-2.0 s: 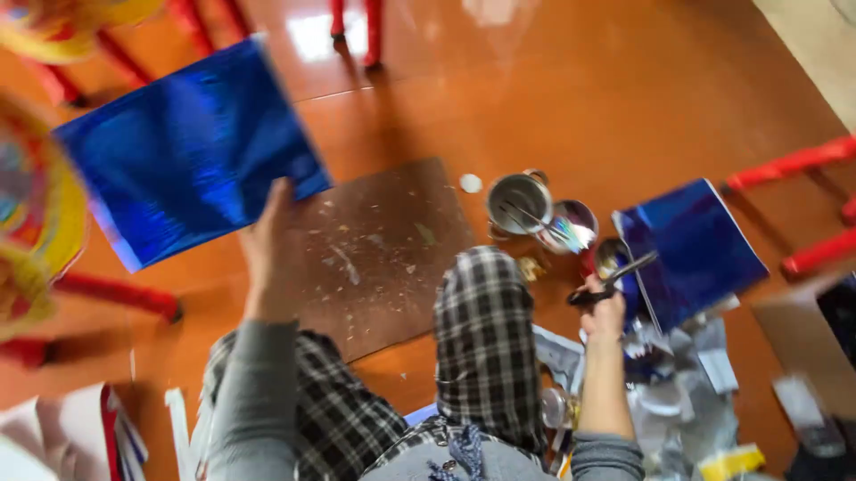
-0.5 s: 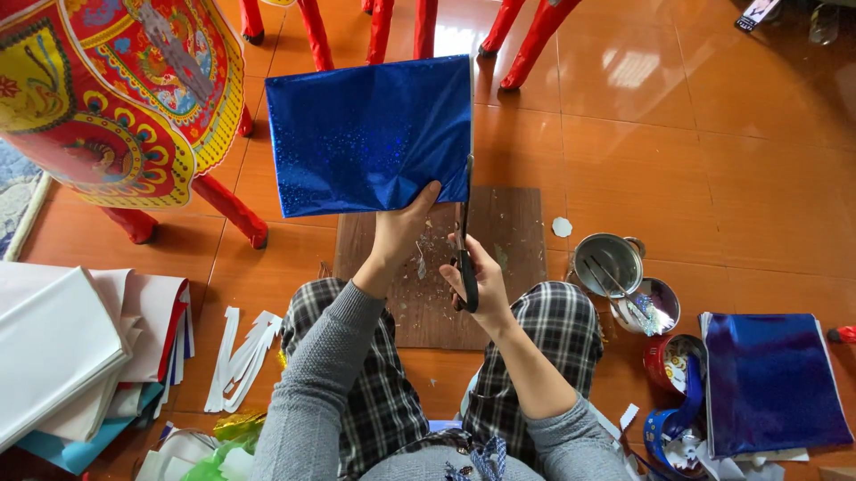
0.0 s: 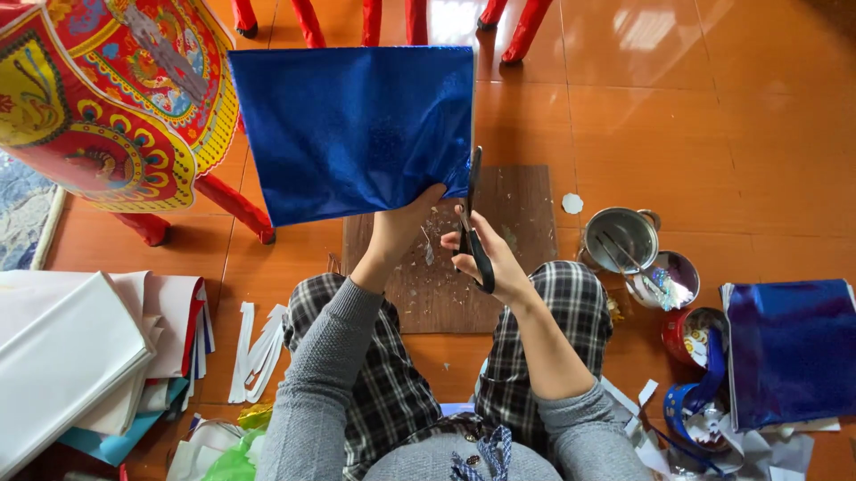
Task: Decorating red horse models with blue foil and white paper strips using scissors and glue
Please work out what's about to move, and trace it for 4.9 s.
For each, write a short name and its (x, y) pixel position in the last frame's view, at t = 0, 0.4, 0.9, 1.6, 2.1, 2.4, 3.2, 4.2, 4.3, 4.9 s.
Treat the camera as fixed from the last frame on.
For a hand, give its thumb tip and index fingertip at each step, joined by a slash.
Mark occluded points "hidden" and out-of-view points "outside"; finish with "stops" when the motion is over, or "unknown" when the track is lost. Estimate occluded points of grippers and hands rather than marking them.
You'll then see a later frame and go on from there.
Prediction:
folded blue foil sheet: (356, 131) (350, 134) (359, 126) (375, 145) (181, 271) (92, 336) (117, 366) (462, 157) (465, 160) (463, 149)
black-handled pinking scissors: (472, 220) (471, 222) (466, 223) (470, 227) (337, 254) (248, 309) (222, 285) (600, 132) (603, 131) (593, 136)
left hand: (441, 185)/(424, 161) (435, 187)/(425, 169) (440, 183)/(427, 162) (448, 201)/(429, 171) (310, 287)/(296, 270) (241, 327)/(196, 314) (243, 331)/(204, 329) (414, 184)/(405, 170) (421, 191)/(412, 175) (427, 206)/(416, 202)
right hand: (451, 260)/(459, 207) (444, 267)/(457, 209) (440, 256)/(453, 215) (448, 251)/(457, 212) (327, 307)/(314, 251) (241, 353)/(224, 318) (222, 314)/(230, 308) (534, 170)/(581, 128) (535, 171)/(579, 129) (530, 183)/(571, 143)

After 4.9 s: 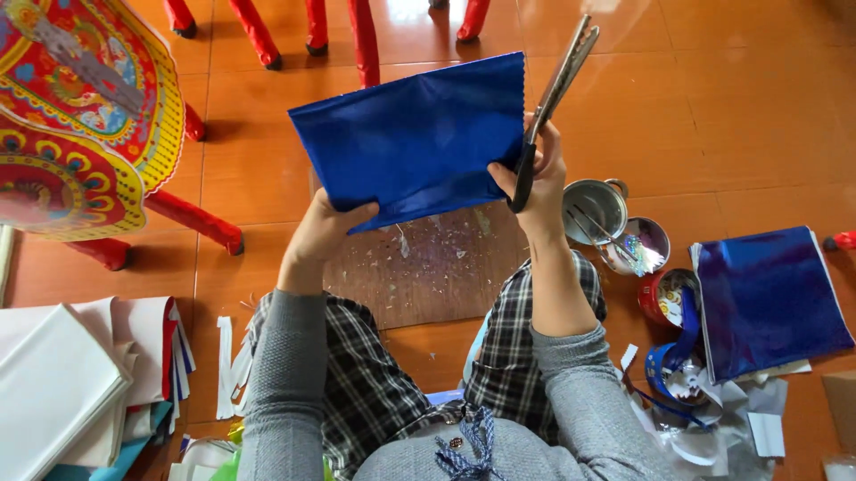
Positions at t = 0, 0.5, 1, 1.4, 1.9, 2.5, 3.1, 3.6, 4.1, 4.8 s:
folded blue foil sheet: (415, 140) (404, 133) (305, 82) (326, 91) (418, 132) (323, 126) (273, 120) (297, 127) stops
black-handled pinking scissors: (546, 114) (532, 121) (499, 190) (458, 222) (538, 153) (490, 164) (423, 223) (416, 221) stops
left hand: (384, 203)/(373, 201) (369, 193)/(361, 200) (289, 171)/(283, 169) (300, 177)/(295, 180) (367, 189)/(356, 195) (392, 170)/(378, 152) (346, 162)/(330, 149) (364, 168)/(344, 148) (364, 165)/(347, 147) (367, 168)/(353, 155)
right hand: (488, 168)/(524, 123) (480, 166)/(524, 120) (479, 233)/(484, 185) (439, 252)/(441, 196) (458, 187)/(503, 143) (445, 204)/(468, 168) (406, 263)/(411, 210) (396, 261)/(406, 202) (399, 263)/(405, 206) (400, 256)/(406, 213)

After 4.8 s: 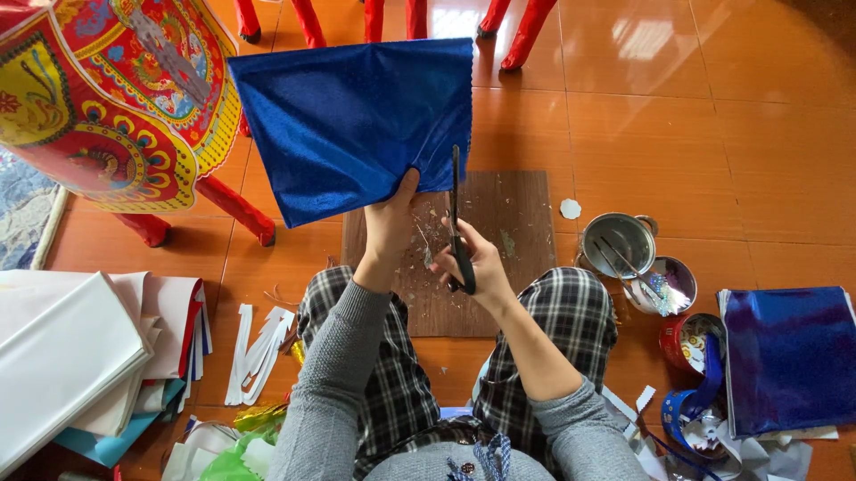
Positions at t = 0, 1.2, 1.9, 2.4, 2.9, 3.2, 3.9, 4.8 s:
folded blue foil sheet: (356, 127) (410, 155) (419, 214) (387, 227) (441, 207) (553, 222) outside outside
black-handled pinking scissors: (456, 220) (492, 211) (476, 237) (488, 262) (534, 280) stops
left hand: (412, 173)/(401, 159) (448, 209)/(433, 189) (457, 251)/(439, 237) (427, 256)/(412, 245) (474, 245)/(463, 237) (524, 239)/(516, 232) (613, 335)/(605, 353) (506, 230)/(507, 225)
right hand: (434, 258)/(444, 219) (466, 232)/(467, 210) (458, 241)/(462, 252) (474, 263)/(482, 264) (516, 237)/(504, 239) (582, 277)/(581, 272) outside outside

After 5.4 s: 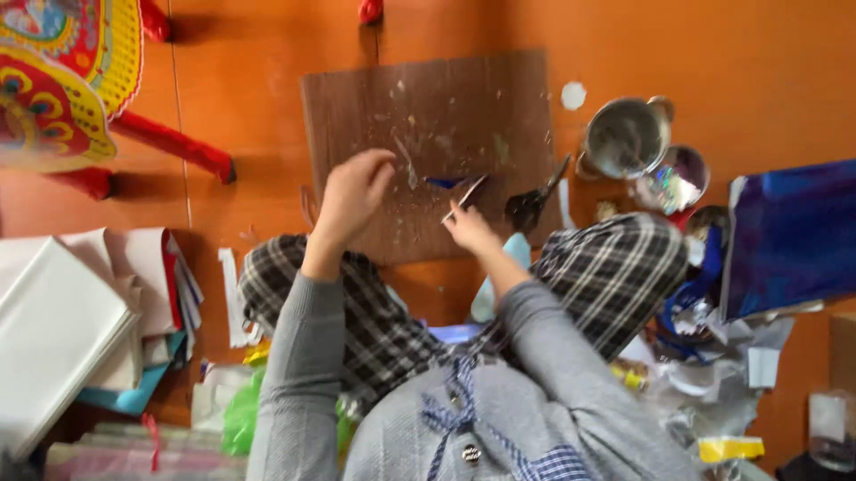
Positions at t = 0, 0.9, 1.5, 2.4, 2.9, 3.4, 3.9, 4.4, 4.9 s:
black-handled pinking scissors: (535, 200) (535, 200) (535, 200) (535, 200) (535, 200) (541, 196) (547, 191) (557, 182) (577, 263)
blue foil strip with white back: (464, 198) (452, 130) (413, 131) (381, 122) (458, 168) (482, 163) (482, 157) (471, 164) (475, 162)
blue zigzag-edged foil strip: hidden (471, 227) (536, 130) (649, 373) (654, 376) (658, 379) stops
left hand: (391, 170)/(394, 156) (455, 139)/(453, 141) (407, 116)/(409, 121) (373, 85)/(376, 74) (477, 170)/(461, 116) (392, 192)/(388, 189) (418, 198)/(414, 196) (411, 206)/(403, 200) (408, 214)/(401, 200)
right hand: (448, 224)/(452, 206) (493, 142)/(486, 131) (538, 112)/(541, 103) (663, 330)/(666, 330) (438, 167)/(436, 156) (530, 142)/(530, 139) (525, 190)/(537, 179) (532, 193)/(551, 189) (571, 255)/(580, 249)

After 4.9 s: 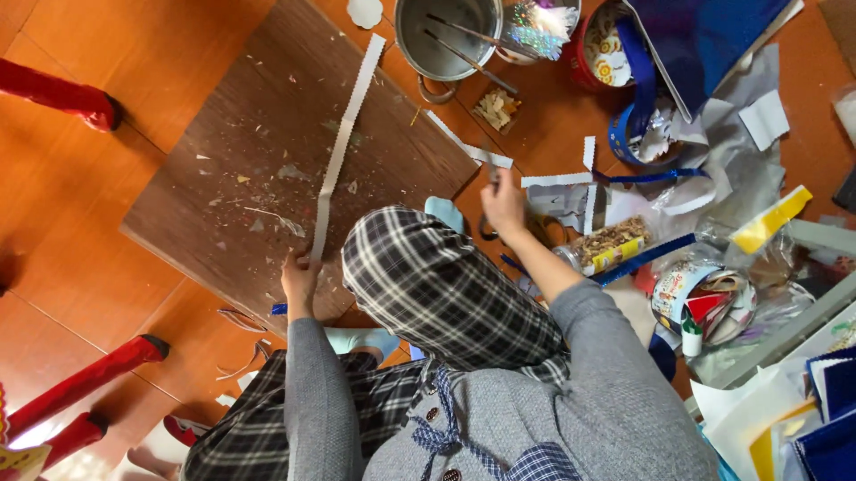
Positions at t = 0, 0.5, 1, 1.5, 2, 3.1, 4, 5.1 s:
black-handled pinking scissors: (492, 203) (546, 157) stops
blue foil strip with white back: (337, 158) (334, 157) (334, 174) (340, 170) (328, 183) (337, 183) (334, 178) (333, 194)
glue brush with white tip: (471, 61) (471, 61) (431, 81) (432, 81) (397, 116) (353, 196) (370, 175) (423, 87)
left hand: (320, 262)/(305, 251) (319, 268)/(310, 264) (321, 278)/(312, 273) (328, 276)/(316, 272) (312, 287)/(306, 287) (325, 293)/(322, 289) (309, 300)/(312, 292) (321, 320)/(299, 310)
right hand: (487, 187)/(492, 173) (489, 141)/(492, 138) (473, 115)/(461, 107) (451, 114)/(444, 112) (431, 153)/(420, 158) (392, 204)/(384, 197) (404, 179)/(398, 175) (443, 126)/(438, 103)

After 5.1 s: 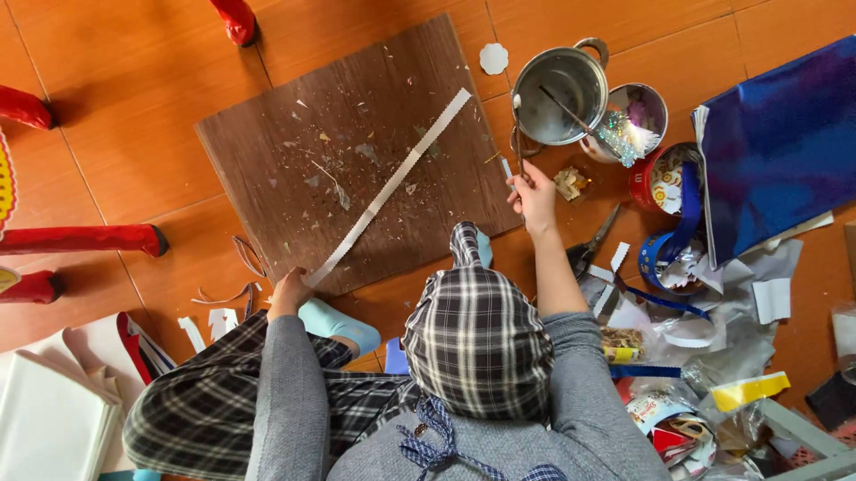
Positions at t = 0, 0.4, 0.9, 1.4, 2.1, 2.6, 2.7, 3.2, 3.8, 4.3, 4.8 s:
blue foil strip with white back: (388, 190) (385, 194) (384, 196) (384, 199) (393, 187) (318, 208) (325, 202) (302, 201) (212, 165) (197, 165) (227, 151)
glue brush with white tip: (518, 140) (464, 142) (483, 108) (486, 115) (511, 167) (321, 199) (275, 156) (297, 131) (290, 198) (322, 194) (309, 191)
left hand: (321, 292)/(304, 274) (313, 291)/(302, 275) (298, 292)/(302, 281) (301, 302)/(302, 287) (356, 247)/(361, 238) (312, 181)/(329, 165) (302, 171)/(316, 152) (292, 185)/(299, 157) (192, 173)/(193, 135) (179, 175)/(172, 131) (211, 166)/(204, 126)
right hand: (518, 178)/(522, 159) (481, 170)/(476, 153) (487, 150)/(486, 130) (496, 147)/(494, 131) (505, 189)/(514, 172) (356, 231)/(351, 217) (322, 237)/(320, 207) (321, 222)/(320, 210) (353, 240)/(327, 222) (373, 226)/(354, 214) (365, 223)/(353, 215)

